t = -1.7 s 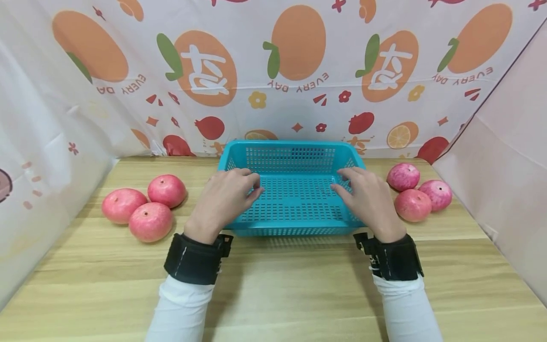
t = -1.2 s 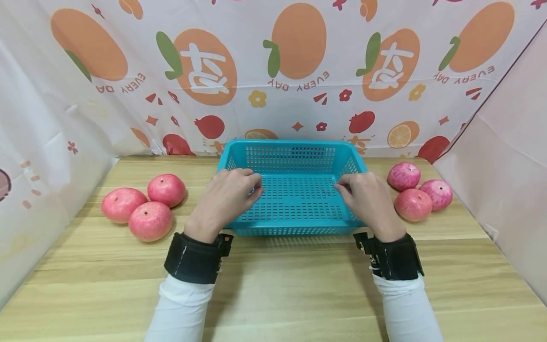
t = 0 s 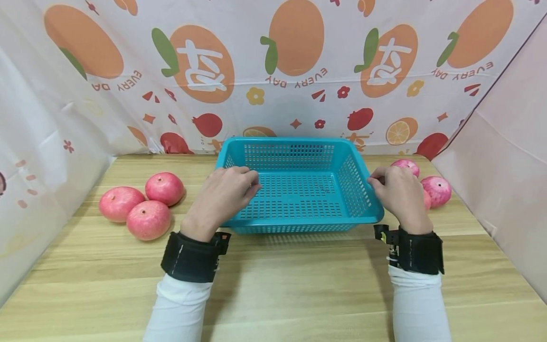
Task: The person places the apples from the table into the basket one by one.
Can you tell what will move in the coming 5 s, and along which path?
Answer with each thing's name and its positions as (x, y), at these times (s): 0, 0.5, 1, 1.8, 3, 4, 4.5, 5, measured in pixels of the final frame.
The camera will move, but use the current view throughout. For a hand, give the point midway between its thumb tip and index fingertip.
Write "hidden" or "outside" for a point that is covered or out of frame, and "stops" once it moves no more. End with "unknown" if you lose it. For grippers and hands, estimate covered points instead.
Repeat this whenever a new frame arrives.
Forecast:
left hand: (244, 188) (243, 188) (243, 187) (239, 187) (208, 176) (185, 179) (182, 182) (176, 186)

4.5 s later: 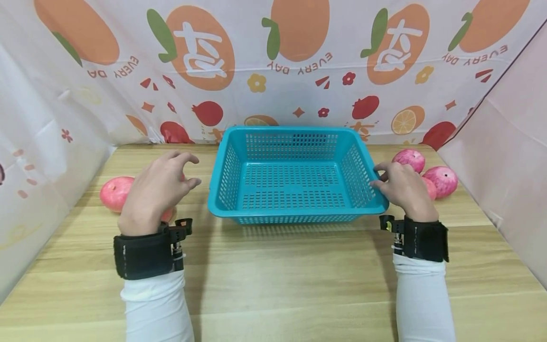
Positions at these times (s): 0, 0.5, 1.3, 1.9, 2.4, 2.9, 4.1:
left hand: (182, 173) (176, 178) (170, 178) (165, 180) (161, 184) (156, 188) (154, 191)

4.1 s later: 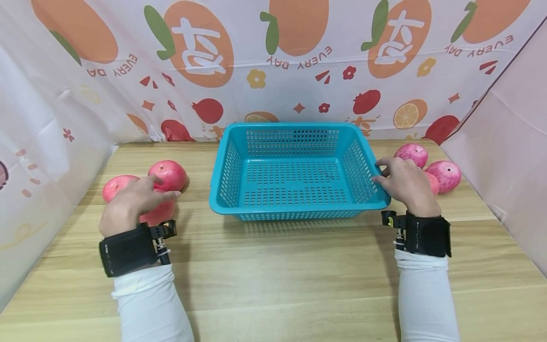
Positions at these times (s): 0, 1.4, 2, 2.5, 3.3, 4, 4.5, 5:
red apple: (156, 207) (166, 204) (166, 204) (167, 204) (165, 196) (178, 177) (187, 172) (190, 173)
left hand: (154, 190) (162, 196) (166, 198) (166, 198) (162, 191) (169, 176) (174, 168) (177, 171)

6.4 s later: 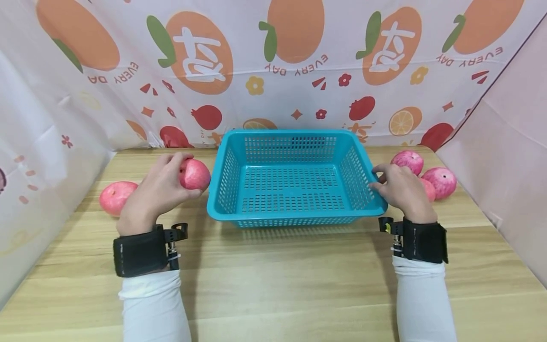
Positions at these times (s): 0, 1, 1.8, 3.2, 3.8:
red apple: (193, 176) (214, 152) (230, 149) (246, 141) (250, 140)
left hand: (180, 175) (202, 152) (219, 148) (235, 142) (238, 140)

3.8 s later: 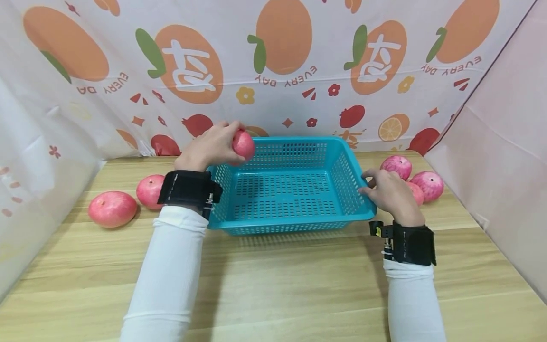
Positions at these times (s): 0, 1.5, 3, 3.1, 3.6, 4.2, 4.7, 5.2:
red apple: (242, 146) (248, 160) (247, 172) stops
left hand: (229, 147) (238, 158) (237, 170) stops

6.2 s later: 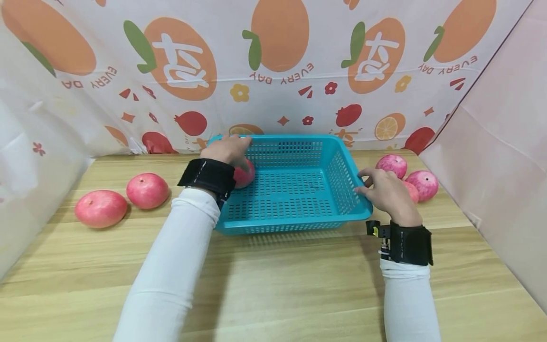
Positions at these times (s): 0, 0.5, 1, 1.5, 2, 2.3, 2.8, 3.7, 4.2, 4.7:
left hand: (236, 158) (240, 153) (242, 147) (235, 149) (227, 145) (216, 146) (206, 151) (195, 160) (190, 160) (183, 164)

